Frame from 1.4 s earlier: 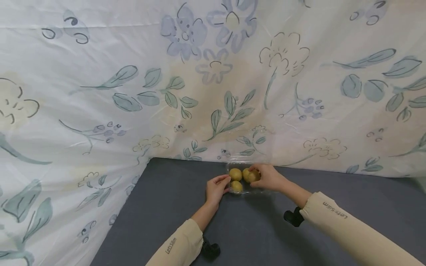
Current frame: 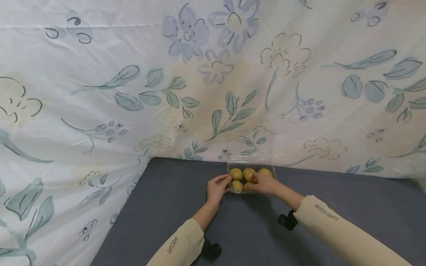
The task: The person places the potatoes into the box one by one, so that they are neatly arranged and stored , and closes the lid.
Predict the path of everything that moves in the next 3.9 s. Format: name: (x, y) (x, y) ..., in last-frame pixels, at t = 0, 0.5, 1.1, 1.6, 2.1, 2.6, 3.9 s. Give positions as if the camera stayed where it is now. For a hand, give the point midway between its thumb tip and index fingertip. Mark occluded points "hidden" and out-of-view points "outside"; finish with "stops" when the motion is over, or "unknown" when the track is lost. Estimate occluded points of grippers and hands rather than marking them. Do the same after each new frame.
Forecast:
round yellow potato: (330, 216) (330, 216) (330, 216) (330, 216) (330, 215) (329, 216) (296, 198)
right hand: (250, 186) (260, 192) (275, 206) (310, 204) (325, 212) (328, 217) (294, 201)

